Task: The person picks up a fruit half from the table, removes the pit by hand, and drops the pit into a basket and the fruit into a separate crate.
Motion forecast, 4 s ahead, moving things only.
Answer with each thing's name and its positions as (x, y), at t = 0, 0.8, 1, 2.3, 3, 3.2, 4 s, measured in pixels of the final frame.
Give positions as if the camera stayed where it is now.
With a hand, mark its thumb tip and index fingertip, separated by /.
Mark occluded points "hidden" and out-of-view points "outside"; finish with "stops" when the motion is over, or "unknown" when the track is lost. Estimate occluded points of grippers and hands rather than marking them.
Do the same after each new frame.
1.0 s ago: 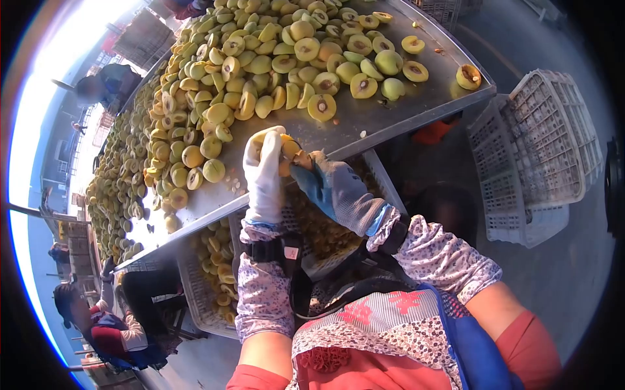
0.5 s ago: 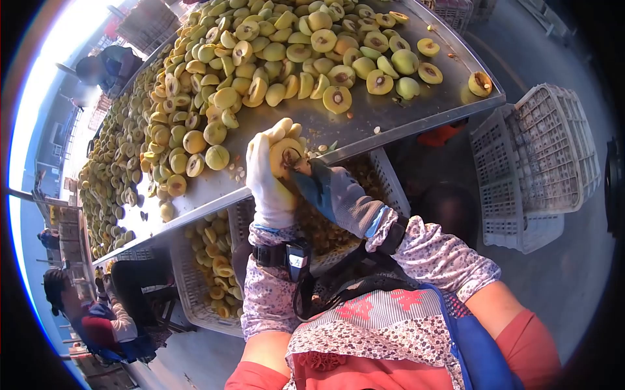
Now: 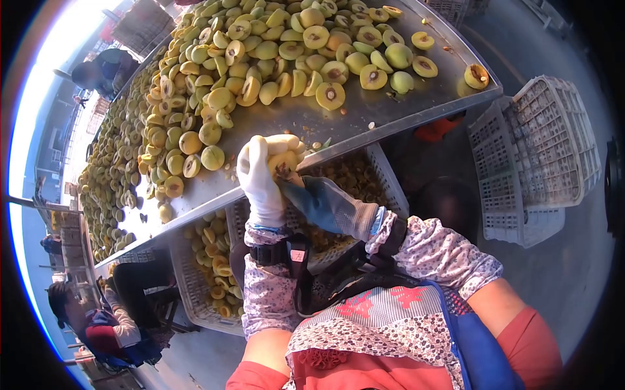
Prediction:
yellow-green fruit half: hidden hidden hidden (214, 115) (278, 146) (276, 152) (279, 160)
brown fruit pit: (283, 170) (280, 178) (279, 183) (300, 191) hidden hidden hidden
left hand: (265, 142)/(277, 144) (269, 137)/(289, 154) (268, 140)/(286, 166) (229, 117)/(208, 117) (277, 148)/(265, 128) (270, 142)/(267, 126) (260, 135)/(274, 124)
right hand: (281, 190)/(286, 187) (280, 185)/(305, 218) (284, 191)/(309, 223) (302, 205)/(313, 190) (307, 156)/(295, 156) (292, 174)/(292, 166) (281, 184)/(290, 182)

